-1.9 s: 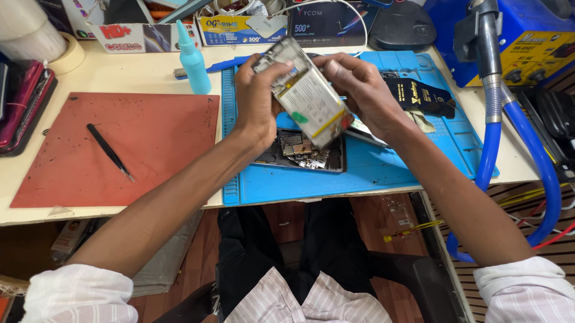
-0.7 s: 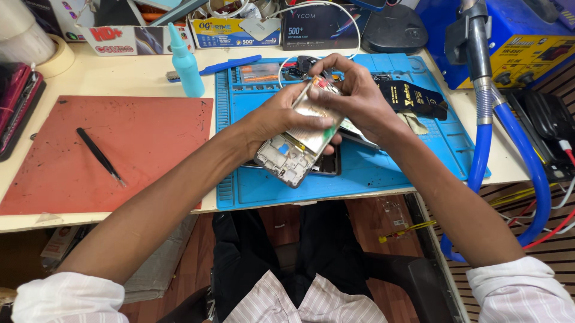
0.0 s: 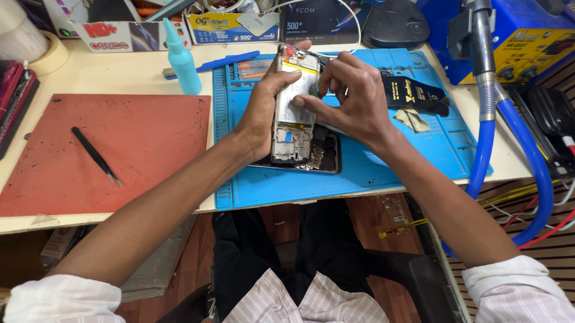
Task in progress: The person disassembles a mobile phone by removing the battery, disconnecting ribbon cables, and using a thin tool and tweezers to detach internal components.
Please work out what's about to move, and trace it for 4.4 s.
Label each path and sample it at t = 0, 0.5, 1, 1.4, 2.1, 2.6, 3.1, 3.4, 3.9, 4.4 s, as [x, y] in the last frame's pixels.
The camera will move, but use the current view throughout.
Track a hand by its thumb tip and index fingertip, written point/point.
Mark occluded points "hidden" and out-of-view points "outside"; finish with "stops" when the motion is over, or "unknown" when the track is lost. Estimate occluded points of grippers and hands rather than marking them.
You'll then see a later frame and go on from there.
opened phone chassis: [295, 105] [291, 102] [291, 104] [289, 106] [287, 111] [288, 114] [281, 111] [284, 110] [283, 112] [281, 107]
white yellow-edged phone battery: [296, 95] [291, 91] [290, 93] [289, 95] [292, 101] [292, 99] [309, 97] [323, 91] [334, 92] [310, 88]
left hand: [294, 72]/[309, 45] [305, 78]/[313, 66] [298, 75]/[320, 69] [299, 82]/[317, 78] [271, 38]/[316, 69] [277, 48]/[318, 80] [293, 59]/[317, 77] [285, 52]/[318, 72] [294, 63]/[306, 74] [288, 73]/[304, 70]
right hand: [298, 102]/[325, 92] [310, 94]/[323, 98] [310, 92]/[324, 95] [310, 89]/[328, 96] [313, 108]/[317, 114] [319, 96]/[328, 106] [333, 84]/[354, 97] [327, 71]/[346, 77] [329, 103]/[340, 91] [330, 94]/[307, 100]

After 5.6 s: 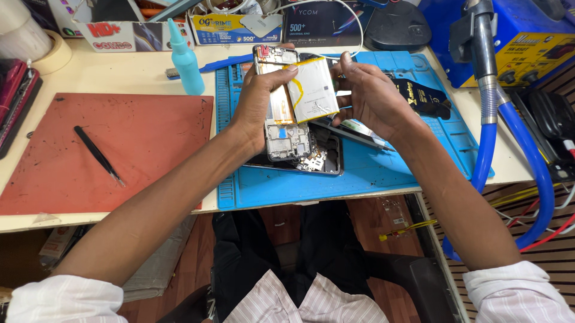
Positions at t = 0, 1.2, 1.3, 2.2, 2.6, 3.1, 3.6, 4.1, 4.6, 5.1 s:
opened phone chassis: [282, 103] [282, 106] [281, 106] [285, 104] [283, 106] [269, 93] [282, 101] [292, 74] [318, 124] [305, 114]
white yellow-edged phone battery: [312, 90] [312, 94] [312, 93] [316, 88] [332, 84] [321, 120] [317, 147] [320, 152] stops
left hand: [290, 70]/[294, 51] [287, 87]/[292, 56] [286, 89]/[293, 56] [280, 53]/[299, 48] [264, 48]/[294, 51] [230, 40]/[275, 42] [249, 43]/[296, 52] [236, 50]/[269, 34] [306, 63]/[343, 100] [277, 52]/[333, 77]
right hand: [346, 55]/[328, 78] [326, 81]/[336, 86] [326, 81]/[334, 86] [332, 81]/[334, 63] [344, 63]/[328, 62] [314, 105]/[306, 94] [314, 127]/[309, 115] [329, 92]/[319, 76] [328, 89]/[318, 61] [317, 79]/[336, 66]

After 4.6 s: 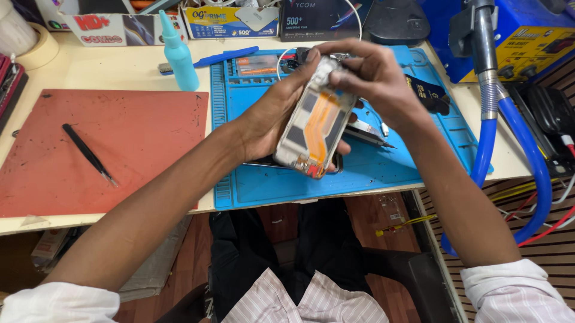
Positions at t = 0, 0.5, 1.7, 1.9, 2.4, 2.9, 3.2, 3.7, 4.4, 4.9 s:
opened phone chassis: [317, 117] [304, 106] [298, 94] [298, 94] [296, 93] [296, 92] [297, 91] [295, 93] [294, 95] [295, 90]
left hand: [307, 52]/[344, 92] [275, 40]/[334, 68] [259, 33]/[318, 57] [259, 31]/[320, 55] [254, 30]/[317, 52] [256, 35]/[316, 55] [268, 40]/[318, 58] [264, 38]/[305, 23] [262, 38]/[306, 33] [267, 34]/[324, 60]
right hand: [329, 80]/[319, 50] [317, 69]/[336, 56] [312, 80]/[333, 76] [311, 87]/[328, 88] [316, 81]/[327, 88] [313, 86]/[327, 90] [317, 90]/[327, 95] [315, 90]/[325, 94] [310, 94]/[325, 97] [307, 92]/[327, 92]

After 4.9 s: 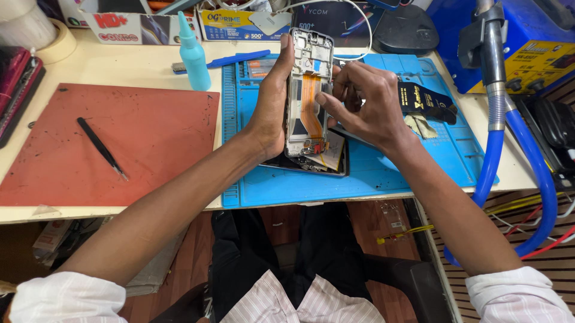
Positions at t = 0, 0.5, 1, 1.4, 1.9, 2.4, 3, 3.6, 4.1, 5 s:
opened phone chassis: [308, 93] [308, 100] [304, 108] [308, 106] [305, 107] [303, 105] [302, 92] [304, 95] [302, 94] [307, 91]
left hand: [284, 38]/[337, 65] [294, 45]/[337, 78] [293, 36]/[337, 71] [298, 35]/[341, 66] [292, 42]/[338, 64] [287, 38]/[333, 64] [274, 39]/[332, 62] [282, 43]/[337, 70] [322, 54]/[330, 86] [317, 62]/[330, 62]
right hand: [318, 96]/[338, 97] [320, 102]/[338, 106] [315, 109]/[334, 114] [321, 106]/[339, 113] [316, 112]/[333, 116] [313, 117]/[333, 120] [312, 110]/[331, 93] [316, 107]/[333, 109] [314, 111]/[333, 108] [315, 113]/[335, 113]

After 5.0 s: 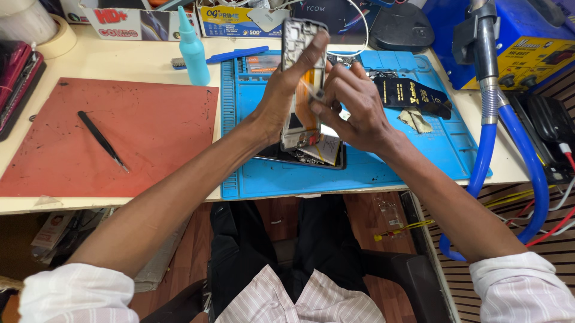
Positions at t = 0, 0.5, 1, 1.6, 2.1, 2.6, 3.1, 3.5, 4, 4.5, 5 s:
opened phone chassis: [303, 85] [291, 74] [305, 80] [305, 77] [305, 78] [298, 80] [296, 87] [297, 86] [295, 86] [303, 88] [298, 90]
translucent plastic adhesive film: [314, 93] [308, 83] [320, 87] [318, 92] [319, 93] [306, 96] [305, 96] [308, 95] [308, 97] [311, 107] [301, 107]
left hand: [313, 55]/[326, 57] [286, 23]/[314, 49] [300, 41]/[335, 67] [321, 59]/[329, 86] [318, 75]/[325, 81] [302, 42]/[327, 42] [269, 22]/[320, 38] [268, 30]/[316, 41] [260, 25]/[315, 34] [273, 33]/[319, 46] [267, 39]/[308, 46]
right hand: [311, 107]/[331, 107] [304, 99]/[324, 90] [312, 92]/[333, 90] [315, 101]/[335, 102] [315, 104]/[336, 105] [312, 104]/[331, 109] [317, 94]/[326, 89] [299, 95]/[309, 79] [295, 94]/[306, 85] [295, 96]/[310, 92] [292, 97]/[303, 102]

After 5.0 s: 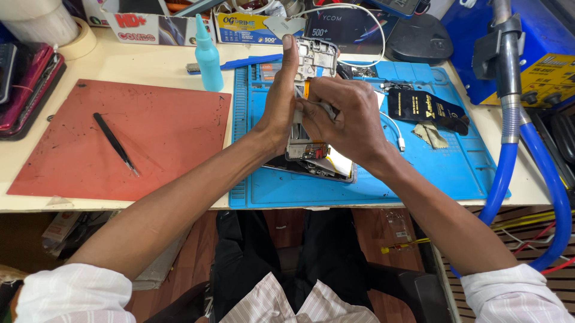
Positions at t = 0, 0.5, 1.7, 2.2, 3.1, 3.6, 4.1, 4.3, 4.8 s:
opened phone chassis: [312, 100] [317, 107] [305, 98] [303, 94] [310, 84] [310, 84] [313, 86] [315, 85] [317, 94]
left hand: [285, 49]/[323, 56] [290, 47]/[329, 62] [285, 31]/[331, 57] [274, 30]/[326, 49] [296, 38]/[328, 78] [287, 45]/[329, 67] [291, 49]/[331, 70] [296, 48]/[332, 84] [293, 51]/[341, 74]
right hand: [306, 106]/[317, 112] [304, 109]/[324, 121] [299, 126]/[303, 107] [298, 125]/[303, 112] [298, 120]/[311, 110] [303, 113]/[302, 100] [320, 115]/[310, 101] [324, 120]/[306, 101] [326, 126]/[306, 114]

